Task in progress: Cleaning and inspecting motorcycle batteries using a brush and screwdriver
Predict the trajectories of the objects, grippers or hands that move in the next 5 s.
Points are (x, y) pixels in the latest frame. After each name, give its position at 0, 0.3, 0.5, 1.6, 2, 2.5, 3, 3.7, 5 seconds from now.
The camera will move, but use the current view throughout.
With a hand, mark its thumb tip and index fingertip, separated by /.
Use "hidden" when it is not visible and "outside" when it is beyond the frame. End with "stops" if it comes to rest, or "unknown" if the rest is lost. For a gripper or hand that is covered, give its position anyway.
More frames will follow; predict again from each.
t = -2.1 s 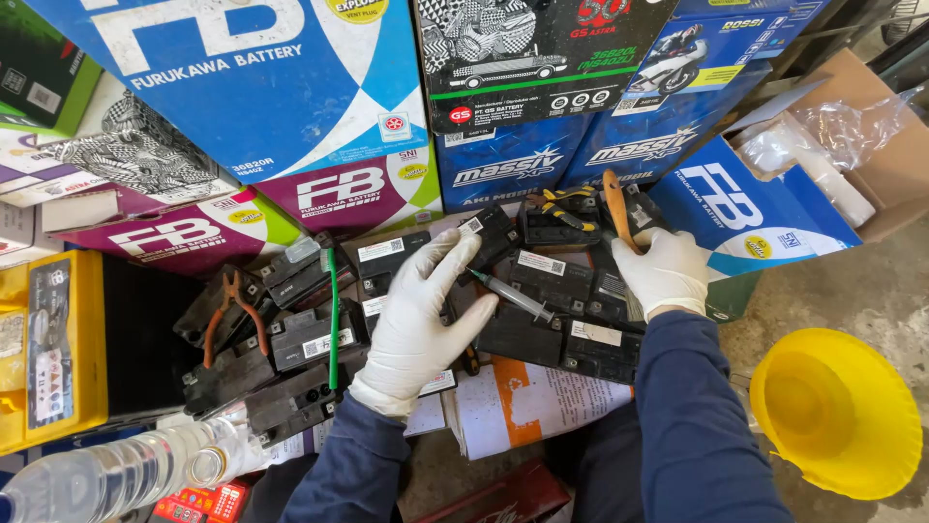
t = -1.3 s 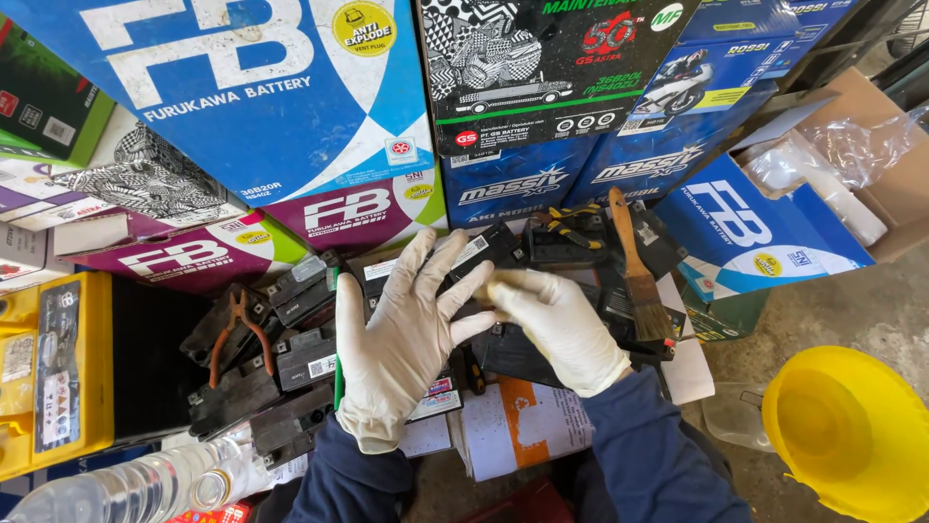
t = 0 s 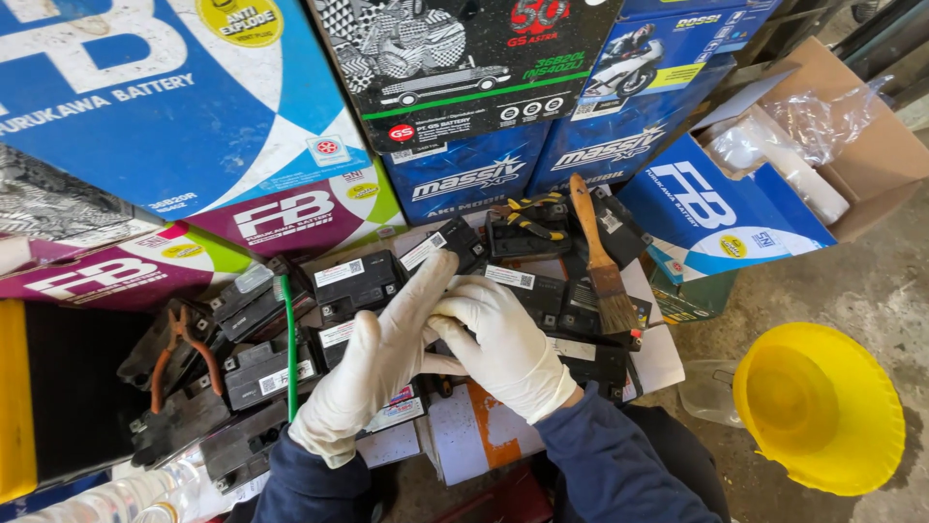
wooden-handled paintbrush: (599, 259) (599, 259) (599, 259) (599, 259) (594, 236) (607, 214) (340, 269) (349, 245) (337, 249)
black motorcycle battery: (617, 228) (617, 228) (617, 228) (617, 228) (617, 228) (617, 228) (617, 228) (617, 228) (596, 219)
left hand: (361, 312)/(447, 262) (307, 317)/(417, 251) (291, 319)/(415, 255) (295, 298)/(391, 227) (277, 286)/(301, 282) (233, 281)/(255, 271) (107, 293)/(128, 287) (187, 274)/(211, 266) (385, 304)/(389, 276)
right hand: (435, 317)/(432, 314) (448, 319)/(435, 299) (440, 326)/(429, 309) (427, 309)/(419, 308) (586, 241)/(611, 220) (605, 230)/(613, 214) (361, 268)/(343, 257) (380, 248)/(375, 235) (577, 254)/(624, 194)

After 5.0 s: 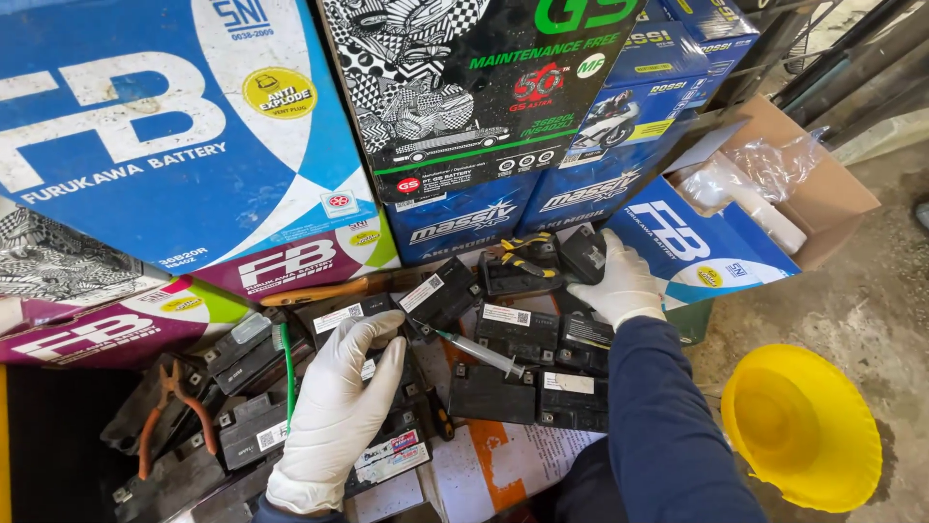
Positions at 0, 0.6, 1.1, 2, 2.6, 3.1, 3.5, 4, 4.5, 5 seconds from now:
black motorcycle battery: (585, 254) (638, 244) (465, 314) (341, 389) (364, 381) stops
left hand: (397, 347)/(399, 319) (304, 339)/(306, 317) (234, 366)/(237, 339) (332, 445)/(282, 347) (143, 407)/(104, 376) (99, 465)/(46, 409) outside (296, 446)/(221, 387) (301, 425)/(247, 377) (291, 385)/(283, 345)
right hand: (569, 287)/(609, 230) (608, 267)/(649, 217) (449, 363)/(464, 263) (356, 433)/(321, 340) (395, 366)/(398, 315) (388, 380)/(408, 266) (435, 330)/(435, 283) (558, 321)/(574, 267) (461, 358)/(462, 339) (430, 401)/(438, 378)

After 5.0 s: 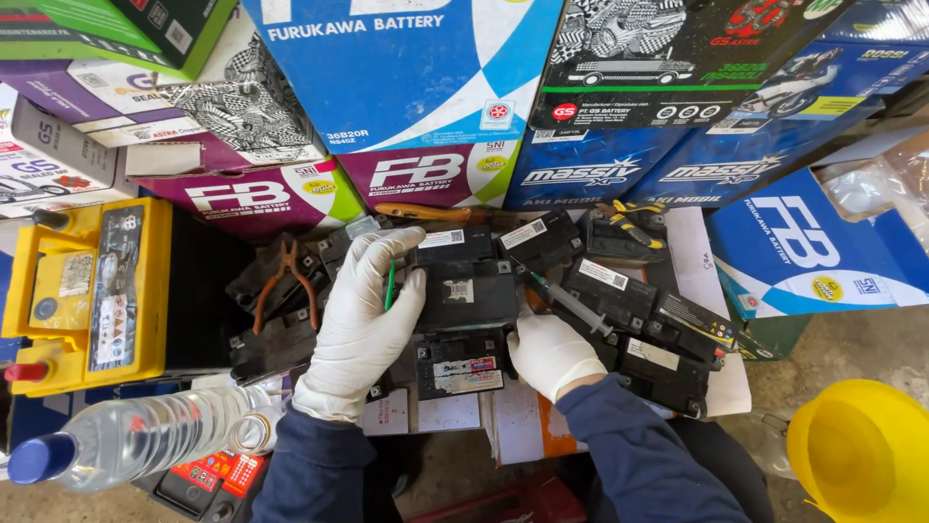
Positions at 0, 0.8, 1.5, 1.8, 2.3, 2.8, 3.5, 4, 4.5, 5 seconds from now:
screwdriver with black and yellow handle: (511, 359) (511, 359) (514, 382) (514, 386) (535, 388) (599, 248) (585, 258) (567, 276) stops
green toothbrush: (390, 286) (390, 286) (390, 286) (390, 286) (390, 286) (390, 286) (392, 287) (359, 249) (444, 260) (493, 282)
left hand: (418, 274)/(421, 235) (416, 277)/(418, 247) (445, 293)/(441, 249) (450, 294)/(453, 254) (406, 263)/(412, 228) (375, 278)/(371, 252) (390, 316)/(386, 277) (360, 284)/(364, 253) (481, 298)/(477, 289) (420, 310)/(379, 219)
right hand: (509, 336)/(516, 319) (497, 327)/(522, 329) (482, 356)/(494, 356) (493, 329)/(496, 357) (521, 339)/(522, 332) (603, 249)/(600, 214) (585, 264)/(583, 239) (601, 245)/(603, 220) (485, 320)/(479, 266) (533, 315)/(509, 273)

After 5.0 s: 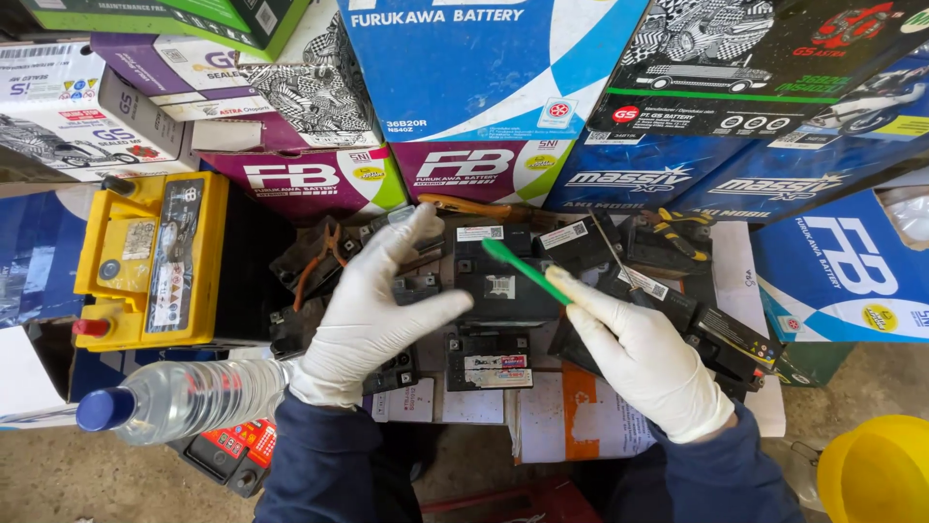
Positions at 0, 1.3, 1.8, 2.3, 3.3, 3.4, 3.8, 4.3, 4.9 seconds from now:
green toothbrush: (537, 278) (554, 297) (519, 313) (541, 273) (620, 261) (593, 281) (580, 310) (599, 276) (587, 288)
left hand: (465, 299)/(433, 206) (486, 330)/(469, 247) (485, 329)/(475, 242) (487, 334)/(469, 237) (480, 331)/(464, 233) (481, 331)/(466, 234) (511, 336)/(488, 225) (518, 329)/(506, 235) (516, 343)/(521, 236)
right hand: (575, 314)/(553, 270) (598, 322)/(565, 292) (561, 325)/(543, 296) (570, 298)/(555, 268) (656, 286)/(637, 261) (640, 307)/(612, 277) (622, 326)/(587, 303) (636, 300)/(607, 274) (630, 307)/(607, 285)

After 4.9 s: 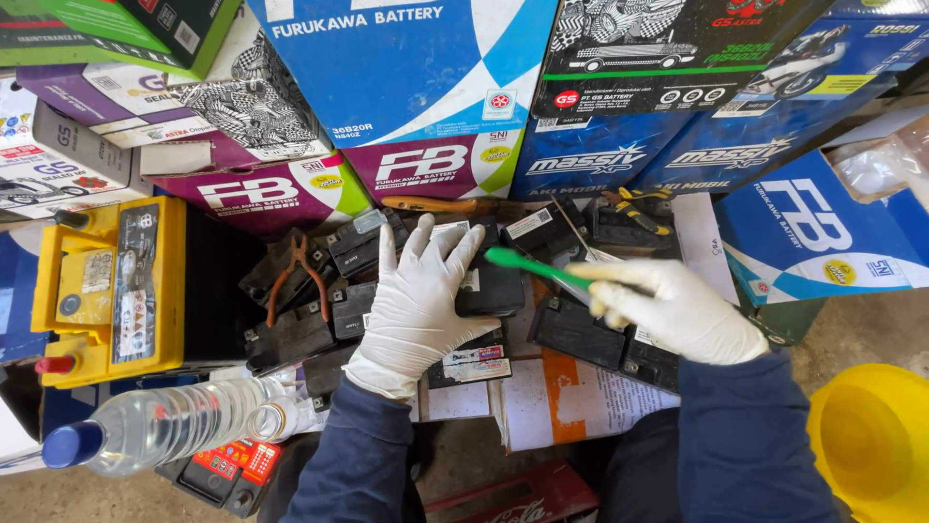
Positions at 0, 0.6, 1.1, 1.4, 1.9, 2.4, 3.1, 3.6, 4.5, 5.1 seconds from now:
black motorcycle battery: (486, 288) (474, 276) (462, 280) (460, 277) (461, 274) (461, 275) (503, 282) (481, 280) stops
green toothbrush: (549, 272) (558, 218) (504, 269) (526, 237) (535, 268) (520, 285) (576, 248) (505, 273) (515, 274) (523, 252)
left hand: (491, 334)/(483, 228) (495, 324)/(464, 241) (479, 319)/(441, 237) (476, 320)/(440, 239) (473, 318)/(432, 245) (481, 321)/(444, 239) (515, 320)/(504, 227) (474, 323)/(442, 200) (475, 323)/(438, 210) (474, 323)/(419, 203)
right hand: (595, 286)/(573, 267) (598, 258)/(578, 207) (545, 292)/(524, 268) (571, 269)/(547, 236) (587, 288)/(555, 260) (568, 300)/(541, 277) (613, 267)/(597, 242) (547, 293)/(527, 269) (557, 293)/(536, 267) (556, 279)/(542, 244)

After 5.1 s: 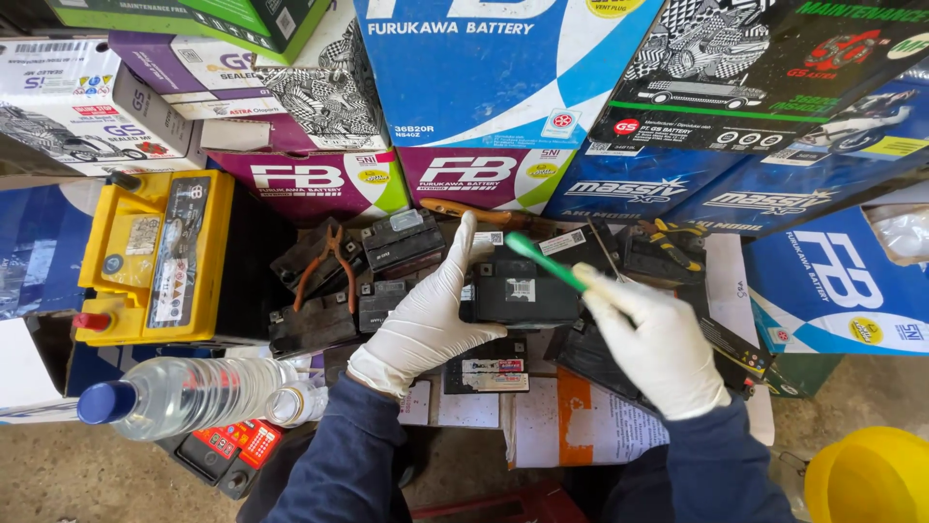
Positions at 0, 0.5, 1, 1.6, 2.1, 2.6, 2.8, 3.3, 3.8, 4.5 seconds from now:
black motorcycle battery: (523, 291) (524, 294) (525, 294) (517, 301) (480, 284) (461, 286) (448, 280) (443, 282) (415, 267) (408, 264)
green toothbrush: (560, 272) (591, 241) (584, 242) (572, 267) (541, 269) (512, 280) (515, 330) (494, 294) (493, 286) (509, 280)
left hand: (502, 336)/(466, 211) (513, 337)/(470, 213) (496, 323)/(474, 249) (555, 360)/(467, 231) (489, 283)/(410, 216) (440, 266)/(408, 216) (381, 249)/(413, 214) (359, 250)/(437, 215) (351, 251)/(428, 220) (368, 229)/(437, 219)
right hand: (591, 303)/(581, 267) (615, 276)/(609, 245) (562, 271)/(557, 269) (551, 300)/(548, 306) (577, 296)/(556, 269) (548, 310)/(537, 281) (554, 337)/(533, 311) (531, 338)/(527, 297) (530, 314)/(527, 285) (542, 312)/(537, 277)

